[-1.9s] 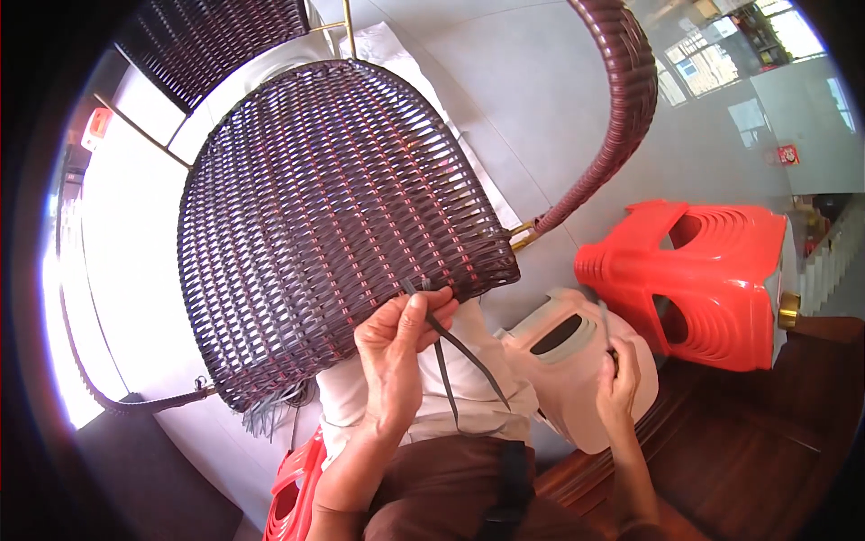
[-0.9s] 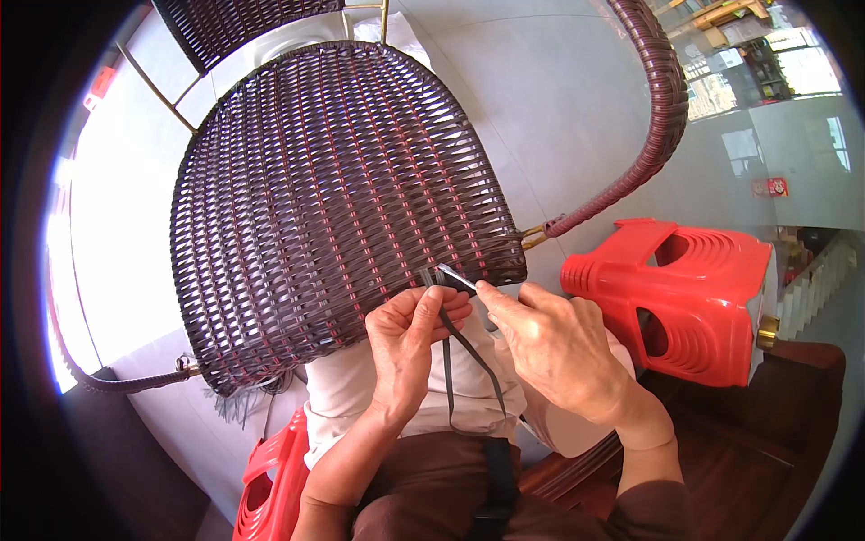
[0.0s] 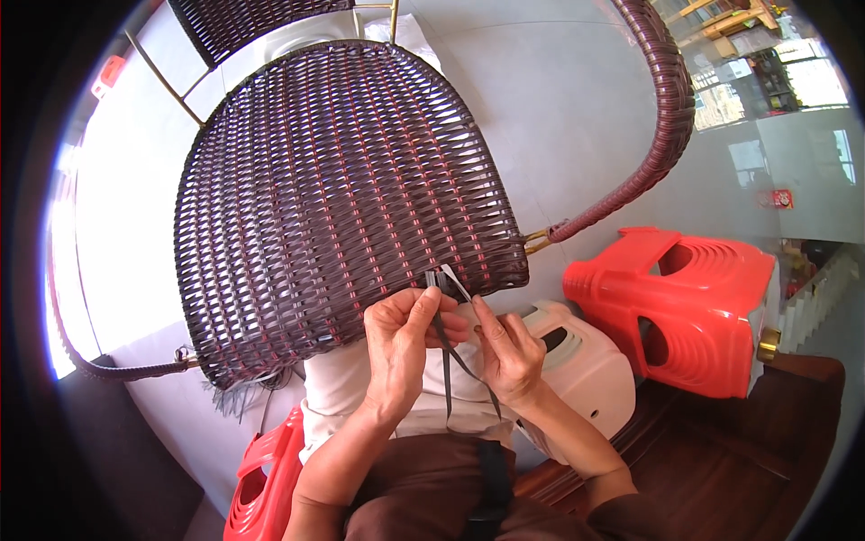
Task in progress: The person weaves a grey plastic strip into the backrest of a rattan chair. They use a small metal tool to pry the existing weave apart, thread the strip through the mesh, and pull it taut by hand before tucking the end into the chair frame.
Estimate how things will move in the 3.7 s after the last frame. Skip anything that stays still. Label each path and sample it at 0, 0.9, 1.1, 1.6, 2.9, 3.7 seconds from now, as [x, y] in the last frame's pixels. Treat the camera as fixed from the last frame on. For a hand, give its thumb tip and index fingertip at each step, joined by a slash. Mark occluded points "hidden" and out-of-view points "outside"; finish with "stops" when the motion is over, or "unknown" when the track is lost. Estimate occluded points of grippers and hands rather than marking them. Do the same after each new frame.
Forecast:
flat-head screwdriver: [473, 300] [467, 301] [469, 300] [467, 300] [479, 280] [470, 287]
left hand: [432, 288]/[452, 306] [437, 269]/[454, 291] [436, 269]/[454, 286] [436, 282]/[456, 295] [438, 278]/[453, 295] [435, 266]/[454, 287]
right hand: [481, 327]/[478, 296] [475, 325]/[476, 300] [476, 323]/[475, 299] [479, 323]/[476, 300] [496, 303]/[486, 279] [479, 315]/[475, 288]

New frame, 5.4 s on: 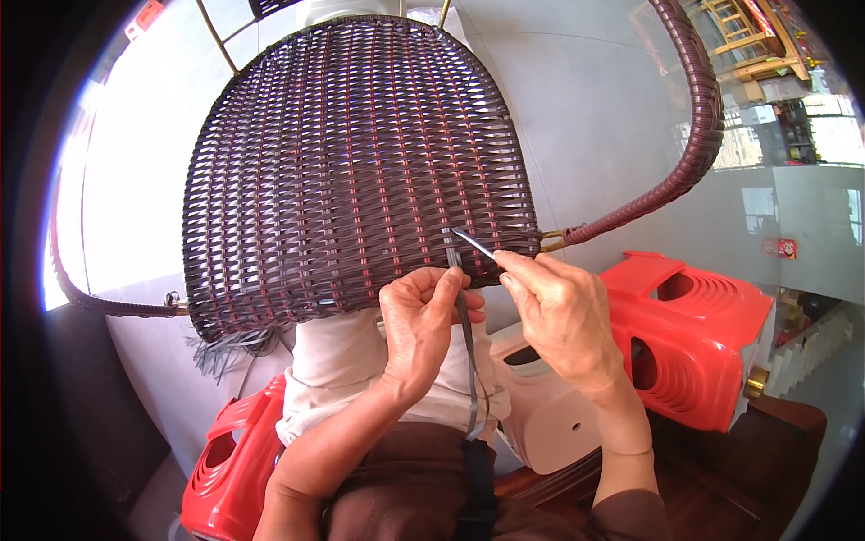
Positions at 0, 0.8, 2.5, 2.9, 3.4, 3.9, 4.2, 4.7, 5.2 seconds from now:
flat-head screwdriver: [496, 257] [481, 269] [502, 240] [501, 229] [501, 230] [500, 239] [498, 238] [484, 255] [482, 256]
right hand: [512, 280]/[506, 256] [491, 296]/[489, 267] [519, 264]/[513, 240] [530, 245]/[512, 226] [536, 247]/[513, 223] [520, 258]/[512, 240] [519, 259]/[511, 237] [491, 283]/[489, 248] [489, 284]/[489, 251]

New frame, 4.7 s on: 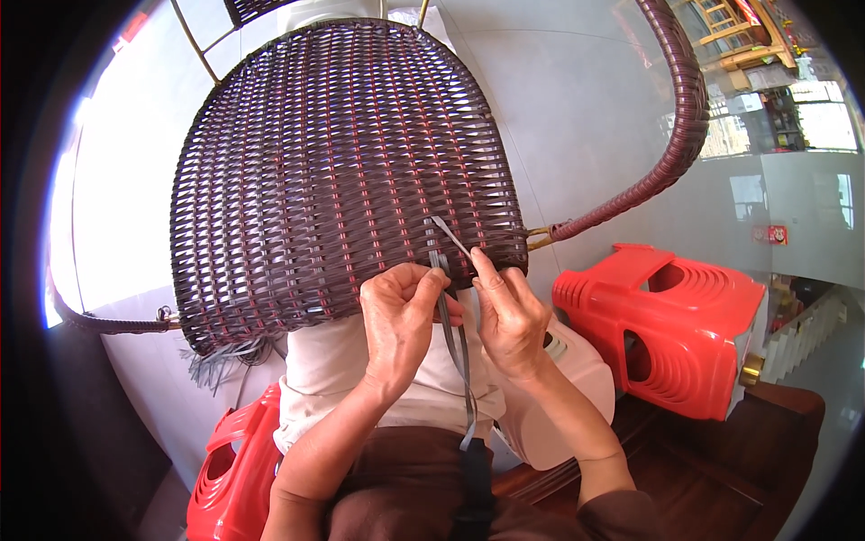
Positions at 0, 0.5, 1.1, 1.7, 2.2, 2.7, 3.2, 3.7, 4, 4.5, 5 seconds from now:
flat-head screwdriver: [470, 256] [469, 256] [466, 256] [466, 257] [483, 249] [473, 232] [478, 233] [479, 231] [476, 230] [489, 231] [479, 234]
right hand: [479, 283]/[475, 248] [477, 284]/[476, 251] [474, 283]/[475, 251] [472, 284]/[475, 252] [493, 277]/[490, 243] [496, 260]/[478, 229] [501, 260]/[484, 230] [504, 262]/[482, 227] [509, 250]/[489, 224] [512, 253]/[498, 228] [498, 250]/[486, 228]

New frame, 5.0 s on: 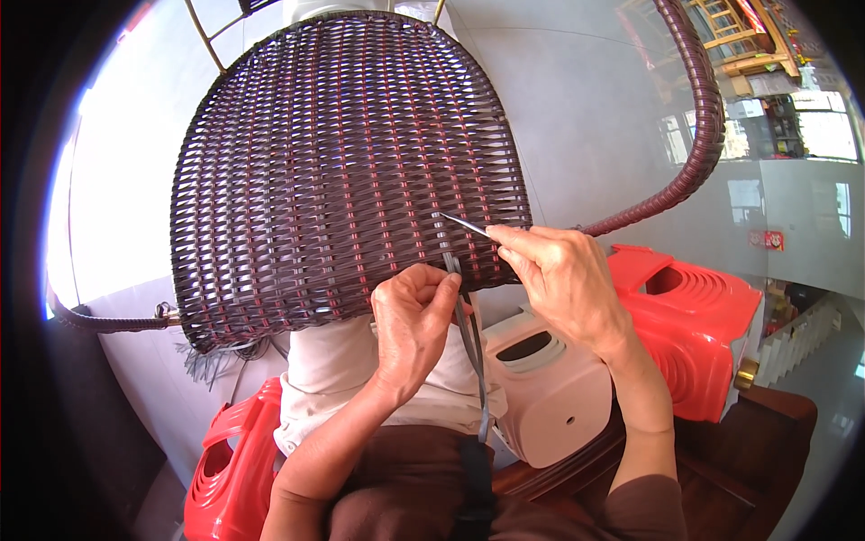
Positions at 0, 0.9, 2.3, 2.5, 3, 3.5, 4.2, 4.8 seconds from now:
flat-head screwdriver: [491, 235] [479, 250] [475, 246] [477, 248] [477, 248] [476, 247] [500, 228] [499, 218]
right hand: [509, 252]/[498, 230] [481, 274]/[484, 243] [479, 272]/[483, 243] [480, 274]/[483, 245] [480, 273]/[484, 243] [480, 271]/[483, 243] [513, 250]/[513, 226] [521, 236]/[512, 215]

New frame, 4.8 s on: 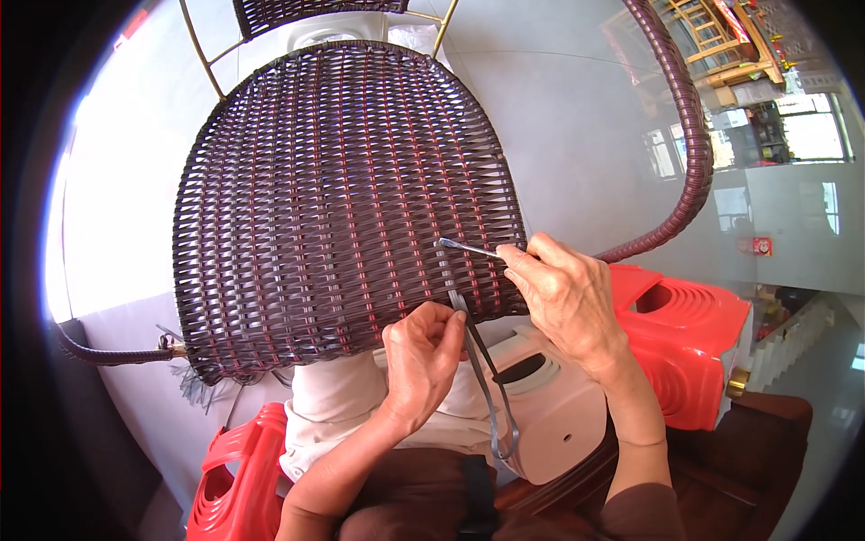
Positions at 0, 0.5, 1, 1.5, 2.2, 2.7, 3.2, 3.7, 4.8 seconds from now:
flat-head screwdriver: [499, 254] [486, 225] [482, 231] [471, 219] [477, 235] [506, 267] [520, 298] [469, 299] [479, 253]
right hand: [519, 271]/[511, 251] [507, 231]/[496, 221] [507, 231]/[488, 230] [506, 213]/[472, 219] [499, 238]/[474, 235] [525, 287]/[517, 261] [519, 317]/[523, 302] [449, 304]/[469, 308] [499, 268]/[476, 241]

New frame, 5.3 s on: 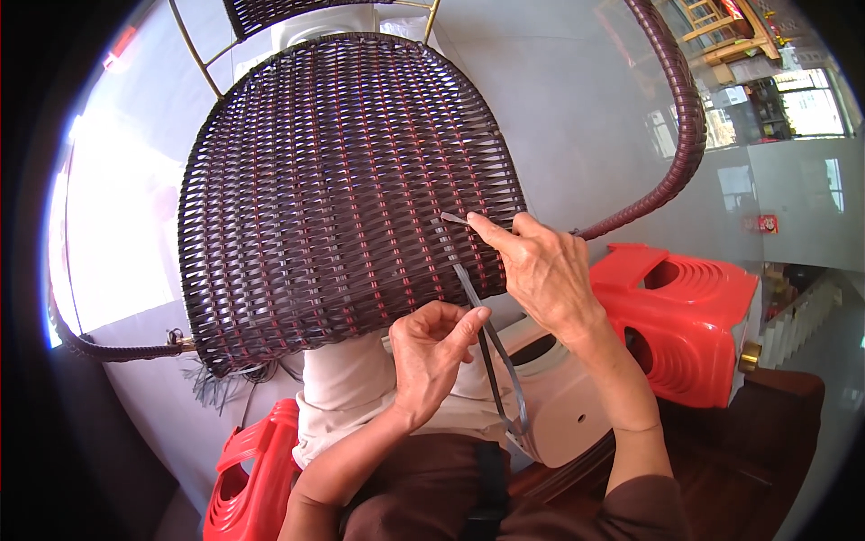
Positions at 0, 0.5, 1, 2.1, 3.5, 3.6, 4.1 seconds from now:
flat-head screwdriver: [482, 227] [480, 228] [478, 218] [472, 216] stops
grey plastic weaving strips: [487, 329] [491, 330] [477, 324] [476, 327] [468, 331] stops
left hand: [482, 309]/[477, 324] [489, 300]/[473, 324] [473, 298]/[472, 317] [461, 296]/[460, 315] [465, 302]/[454, 313] [463, 304]/[453, 312] [462, 320]/[453, 304]
right hand: [509, 245]/[480, 214] [499, 246]/[477, 214] [509, 233]/[473, 208] [499, 232]/[467, 208] [486, 230]/[465, 204] stops

